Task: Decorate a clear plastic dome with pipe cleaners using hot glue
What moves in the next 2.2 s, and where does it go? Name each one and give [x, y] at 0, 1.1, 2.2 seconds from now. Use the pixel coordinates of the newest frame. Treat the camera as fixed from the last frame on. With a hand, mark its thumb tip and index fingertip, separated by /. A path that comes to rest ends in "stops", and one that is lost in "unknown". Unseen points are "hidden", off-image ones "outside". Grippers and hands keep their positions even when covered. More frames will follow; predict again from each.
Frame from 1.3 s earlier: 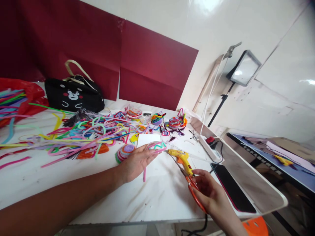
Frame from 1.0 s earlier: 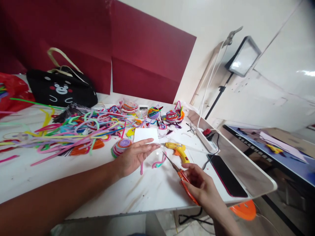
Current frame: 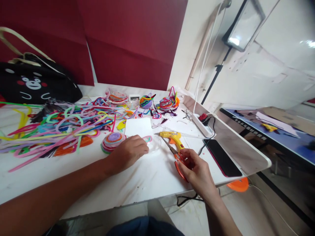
red-handled scissors: [177, 157] [164, 156] [166, 166]
clear plastic dome with pink and green pipe cleaners: [150, 144] [146, 133] [162, 139]
left hand: [148, 154]/[150, 154] [136, 134]/[136, 131] [140, 135]/[141, 135]
right hand: [177, 161]/[179, 153] [164, 154]/[163, 148] [158, 150]/[166, 118]

